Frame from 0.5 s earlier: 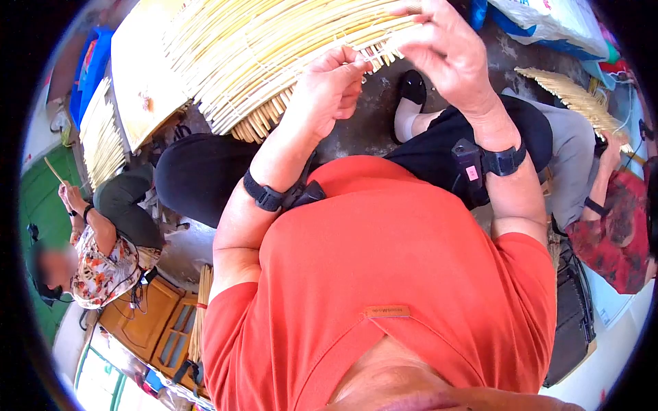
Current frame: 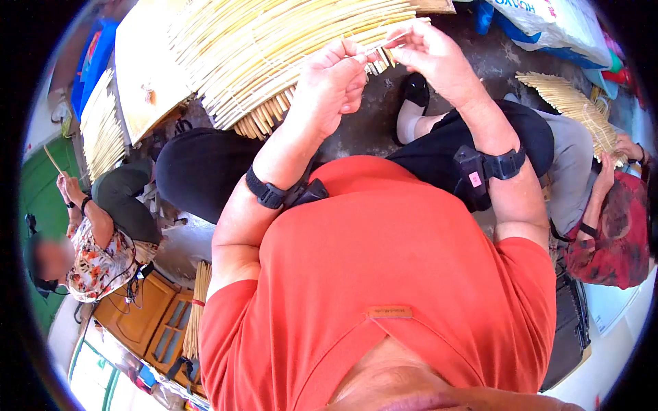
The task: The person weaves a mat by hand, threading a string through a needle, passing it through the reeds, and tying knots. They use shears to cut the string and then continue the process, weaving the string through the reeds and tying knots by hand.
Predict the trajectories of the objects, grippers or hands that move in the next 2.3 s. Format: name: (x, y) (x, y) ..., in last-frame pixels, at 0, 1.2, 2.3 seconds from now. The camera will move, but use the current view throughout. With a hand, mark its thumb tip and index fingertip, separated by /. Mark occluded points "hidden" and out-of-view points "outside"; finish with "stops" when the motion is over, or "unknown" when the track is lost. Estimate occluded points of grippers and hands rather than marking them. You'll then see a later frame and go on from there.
thin white string: (378, 47) (369, 55) (364, 58)
left hand: (363, 53)/(371, 57) (357, 55)/(369, 52) (355, 58)/(356, 59)
right hand: (394, 45)/(390, 35) (389, 40)/(388, 50) (372, 56)/(374, 57)

